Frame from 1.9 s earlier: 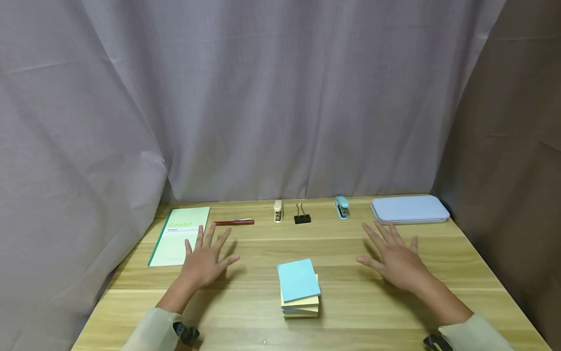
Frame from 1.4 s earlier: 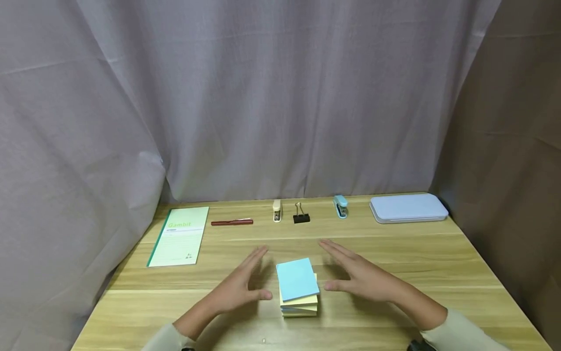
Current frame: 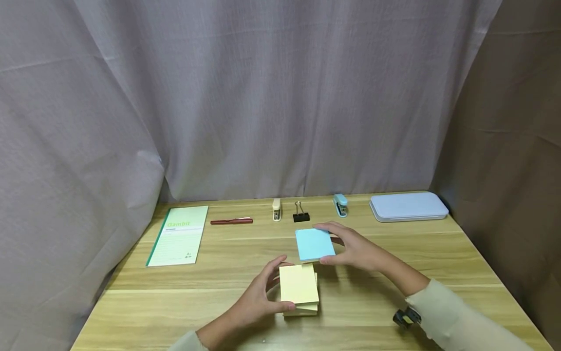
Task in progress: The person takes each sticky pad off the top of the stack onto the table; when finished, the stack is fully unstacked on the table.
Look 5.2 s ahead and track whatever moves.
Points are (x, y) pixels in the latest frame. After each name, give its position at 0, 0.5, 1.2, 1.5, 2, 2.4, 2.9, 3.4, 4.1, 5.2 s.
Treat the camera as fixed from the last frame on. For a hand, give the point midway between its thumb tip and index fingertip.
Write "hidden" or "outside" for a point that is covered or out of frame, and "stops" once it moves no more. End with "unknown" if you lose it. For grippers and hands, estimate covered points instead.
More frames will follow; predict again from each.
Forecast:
yellow sticky pad: (299, 284) (299, 284) (299, 284) (299, 284) (299, 284) (298, 284) (300, 282) (330, 250) (343, 237) (344, 236)
right hand: (324, 242) (321, 233) (318, 234) (315, 234) (311, 268) (309, 282) (311, 278) (340, 247) (353, 235) (328, 251)

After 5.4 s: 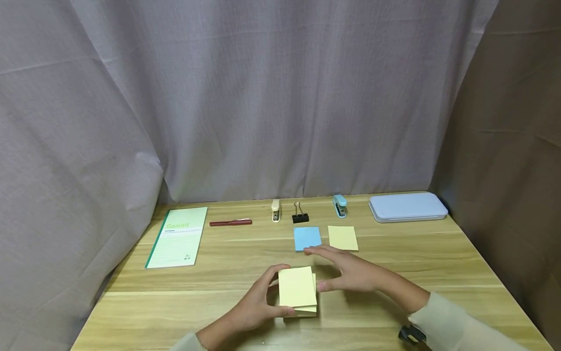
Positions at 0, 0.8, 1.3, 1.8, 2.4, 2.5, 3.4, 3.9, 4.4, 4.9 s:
yellow sticky pad: (297, 287) (297, 287) (306, 280) (350, 251) (379, 237) stops
right hand: (318, 266) (307, 284) (317, 275) (362, 248) (389, 235) (388, 236) (383, 236) (335, 259) (309, 288) (310, 287)

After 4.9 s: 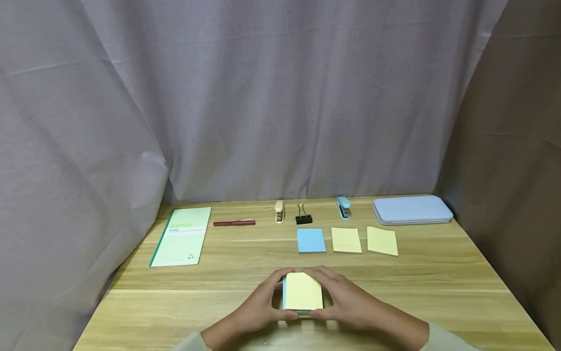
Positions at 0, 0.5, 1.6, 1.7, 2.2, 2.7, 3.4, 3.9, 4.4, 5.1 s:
yellow sticky pad: (304, 291) (322, 281) (338, 272) stops
blue sticky pad: (285, 293) (285, 293) (285, 293) (285, 293) (285, 293) (285, 293) (302, 293) (336, 282) (373, 275) (373, 275)
right hand: (313, 288) (330, 277) (346, 268) (347, 269) (340, 268) (320, 285) (314, 288) (347, 279) (382, 272) (382, 271)

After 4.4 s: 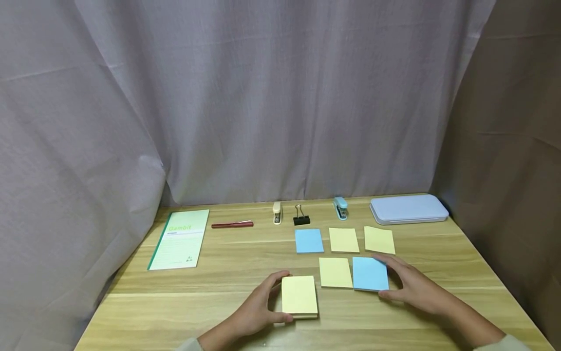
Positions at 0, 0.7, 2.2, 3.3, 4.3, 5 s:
yellow sticky pad: (299, 294) (299, 294) (299, 295) (381, 277) (409, 277) (410, 277)
right hand: (379, 271) (379, 270) (309, 290) (388, 273) (413, 271) (352, 277)

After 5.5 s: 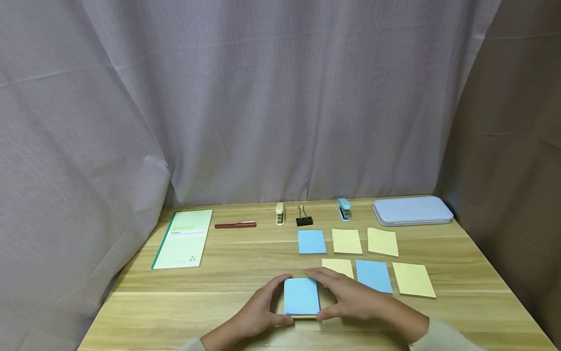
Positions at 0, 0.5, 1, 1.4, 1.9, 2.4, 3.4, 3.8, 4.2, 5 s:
blue sticky pad: (302, 296) (309, 296) (345, 307) (345, 316) (345, 325) stops
yellow sticky pad: hidden (299, 299) (299, 299) (299, 299) (299, 299) (301, 299) (326, 300) (361, 308) (381, 317) (385, 317)
right hand: (318, 290) (320, 292) (354, 304) (355, 312) (341, 296) (315, 296) (338, 297) (370, 305) (389, 315) (368, 301)

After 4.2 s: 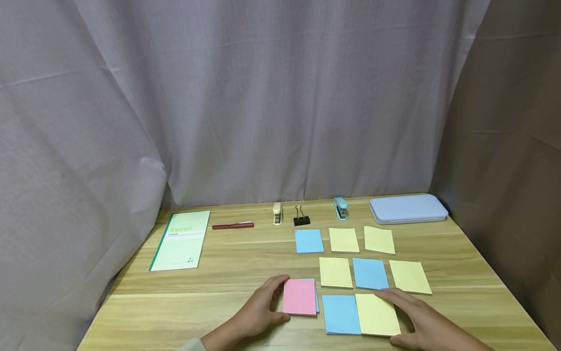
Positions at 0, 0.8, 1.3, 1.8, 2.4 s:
pink sticky pad: (299, 296) (299, 296) (299, 296) (300, 297) (315, 295)
right hand: (387, 312) (365, 299) (319, 295) (313, 295) (327, 294)

